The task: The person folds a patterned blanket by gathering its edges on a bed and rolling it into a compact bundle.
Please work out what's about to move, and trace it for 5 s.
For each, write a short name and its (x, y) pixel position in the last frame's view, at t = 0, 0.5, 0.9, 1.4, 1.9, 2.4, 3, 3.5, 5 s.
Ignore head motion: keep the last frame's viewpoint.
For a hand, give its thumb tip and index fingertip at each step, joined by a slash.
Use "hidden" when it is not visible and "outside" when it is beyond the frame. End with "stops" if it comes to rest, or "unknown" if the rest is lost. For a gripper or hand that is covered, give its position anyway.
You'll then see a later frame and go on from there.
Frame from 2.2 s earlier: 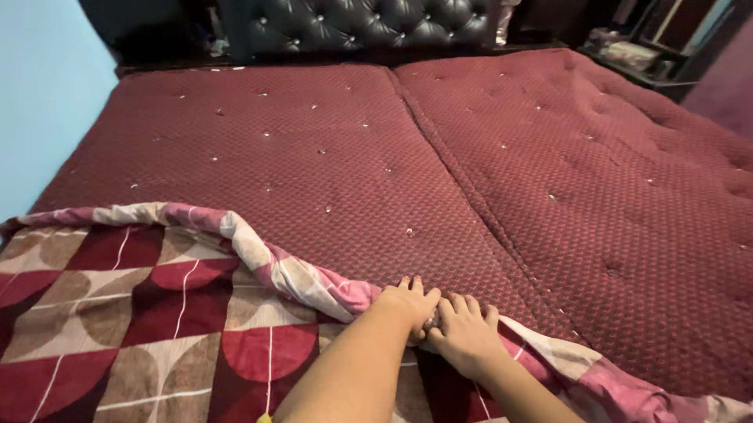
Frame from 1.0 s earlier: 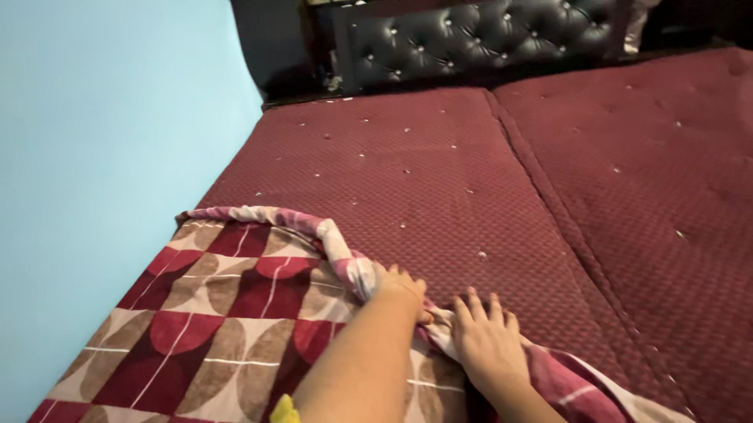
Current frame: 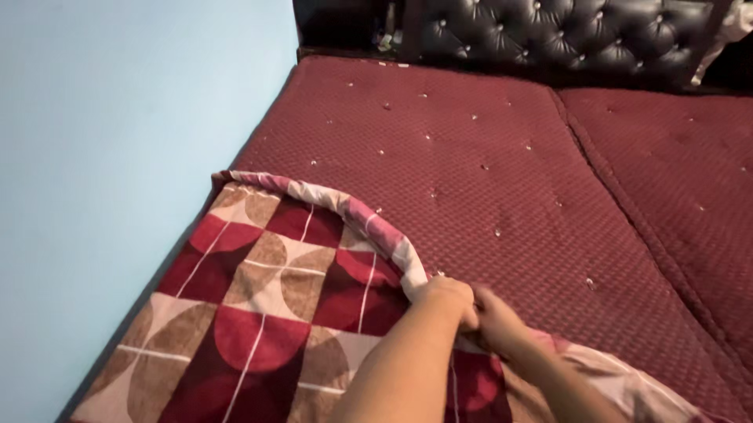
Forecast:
red and beige patterned blanket: (318, 323) (308, 320) (281, 318) (271, 322) (246, 309) (317, 326) (312, 330) (317, 330) (294, 333)
left hand: (465, 323)/(461, 306) (449, 284)/(442, 272) (417, 286)/(420, 277) (374, 275)/(369, 267) (344, 253)/(344, 238) (323, 258)/(331, 251) (298, 262)/(292, 247) (306, 264)/(307, 259) (239, 296)/(235, 277)
right hand: (468, 311)/(466, 298) (459, 320)/(458, 292) (441, 301)/(437, 279) (395, 283)/(389, 260) (382, 275)/(381, 263) (338, 263)/(337, 255) (328, 267)/(341, 266) (330, 255)/(335, 237) (300, 277)/(309, 271)

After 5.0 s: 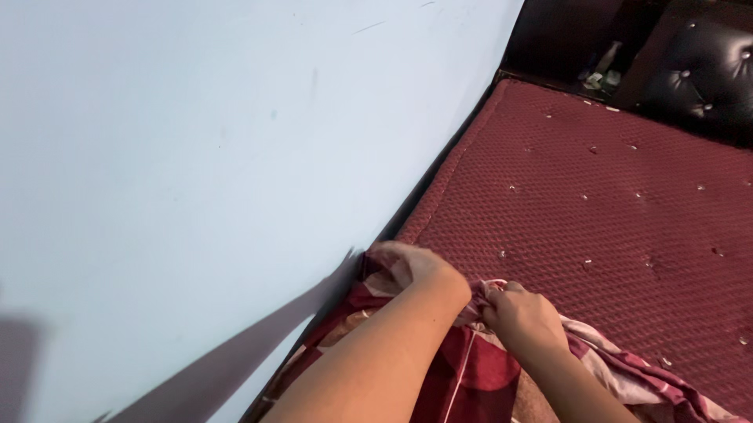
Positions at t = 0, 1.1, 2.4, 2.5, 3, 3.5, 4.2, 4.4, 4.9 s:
red and beige patterned blanket: (476, 364) (492, 381) (498, 384) (493, 390) (518, 404) (523, 405) outside outside outside
left hand: (444, 308)/(430, 280) (490, 312)/(492, 272) (506, 335)/(495, 285) (496, 329)/(487, 304) (525, 354)/(520, 304) (524, 345)/(532, 308) (586, 376)/(559, 355) (590, 396)/(571, 375) (619, 422)/(622, 371)
right hand: (488, 305)/(493, 300) (497, 325)/(494, 292) (513, 309)/(517, 287) (513, 324)/(519, 299) (531, 338)/(533, 293) (536, 351)/(543, 308) (571, 390)/(583, 358) (603, 400)/(591, 365) (628, 413)/(641, 395)

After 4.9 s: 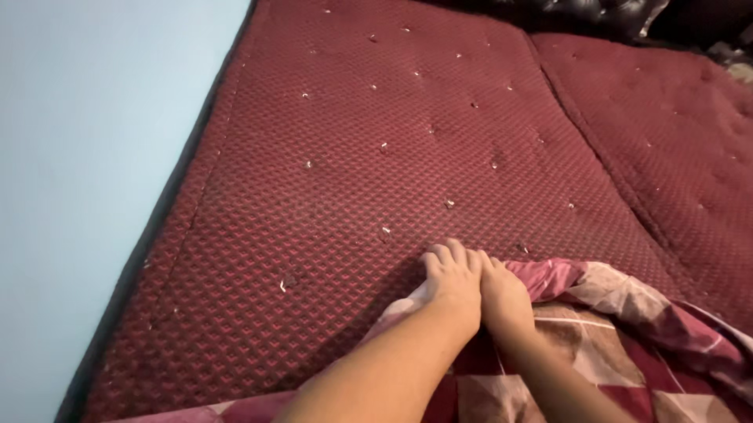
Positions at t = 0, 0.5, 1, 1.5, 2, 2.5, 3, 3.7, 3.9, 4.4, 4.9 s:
red and beige patterned blanket: (488, 376) (519, 386) (552, 420) outside outside outside outside outside outside outside outside
left hand: (469, 289)/(458, 247) (465, 334)/(468, 303) (510, 332)/(507, 311) (517, 340)/(514, 313) (541, 344)/(554, 322) (539, 358)/(539, 332) (605, 370)/(597, 358) (628, 395)/(624, 366) (652, 406)/(628, 372) outside/(626, 380) outside
right hand: (472, 279)/(475, 259) (482, 284)/(481, 264) (528, 322)/(526, 293) (573, 348)/(563, 313) (576, 361)/(573, 334) (611, 374)/(621, 325) outside/(632, 367) outside/(657, 410) (650, 418)/(665, 407) outside/(660, 392) outside

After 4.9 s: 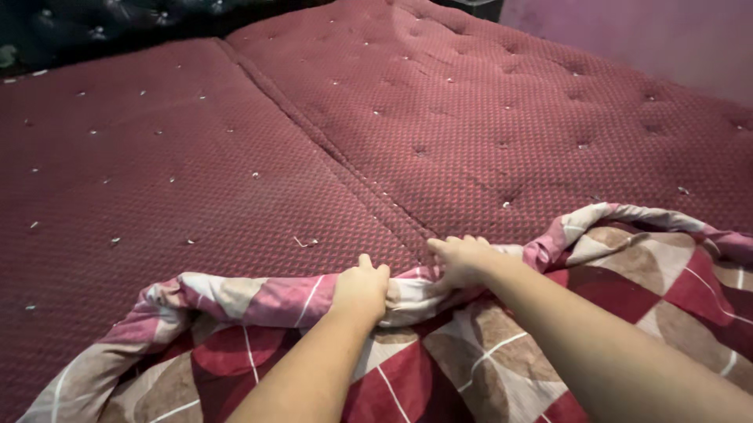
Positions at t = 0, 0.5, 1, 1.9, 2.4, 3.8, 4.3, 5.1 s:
red and beige patterned blanket: (424, 358) (473, 369) (498, 364) (549, 348) (579, 352) (647, 371) (686, 389) (677, 379)
left hand: (378, 292)/(378, 277) (446, 303)/(446, 270) (463, 287)/(464, 275) (517, 278)/(505, 269) (564, 257)/(561, 242) (657, 291)/(659, 278) (718, 298)/(738, 292) (744, 313)/outside
right hand: (436, 293)/(434, 251) (469, 301)/(463, 281) (506, 295)/(525, 272) (545, 233)/(570, 227) (562, 257)/(556, 259) (733, 300)/(740, 285) outside outside/(742, 298)

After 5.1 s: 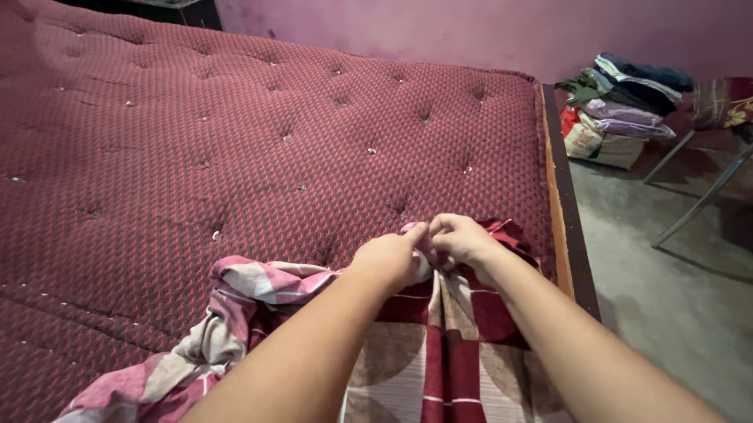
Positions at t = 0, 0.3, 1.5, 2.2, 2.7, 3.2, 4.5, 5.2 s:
red and beige patterned blanket: (406, 341) (410, 346) (352, 358) (335, 376) (315, 411) outside outside outside
left hand: (417, 260)/(422, 228) (423, 253)/(428, 240) (345, 272)/(347, 264) (345, 260)/(345, 252) (317, 288)/(320, 260) (310, 284)/(320, 260) (248, 349)/(267, 272) (249, 361)/(255, 341)
right hand: (429, 242)/(424, 239) (453, 245)/(485, 216) (393, 255)/(402, 237) (350, 256)/(357, 258) (338, 306)/(353, 270) (327, 307)/(339, 284) (285, 360)/(281, 307) (296, 362)/(288, 315)

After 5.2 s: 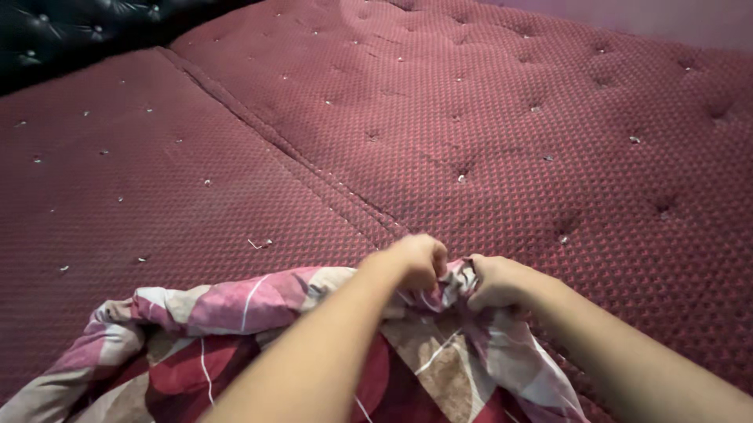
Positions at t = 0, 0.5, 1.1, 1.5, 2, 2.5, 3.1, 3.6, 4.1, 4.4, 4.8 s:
red and beige patterned blanket: (382, 370) (293, 356) (235, 373) (241, 376) (188, 374) (228, 380) (118, 415) (168, 404) (167, 383) (138, 393) (207, 368)
left hand: (431, 290)/(438, 277) (422, 293)/(423, 276) (399, 287)/(391, 269) (398, 320)/(391, 266) (397, 299)/(400, 274) (404, 306)/(401, 260) (320, 307)/(327, 294) (303, 319)/(309, 289) (253, 286)/(251, 253) (224, 292)/(221, 257) (157, 305)/(164, 262)
right hand: (471, 310)/(471, 270) (444, 276)/(469, 253) (419, 281)/(416, 252) (429, 272)/(426, 260) (411, 314)/(427, 251) (402, 322)/(411, 249) (398, 345)/(392, 265) (394, 337)/(379, 256) (349, 304)/(349, 248) (249, 301)/(241, 243) (198, 319)/(221, 251)

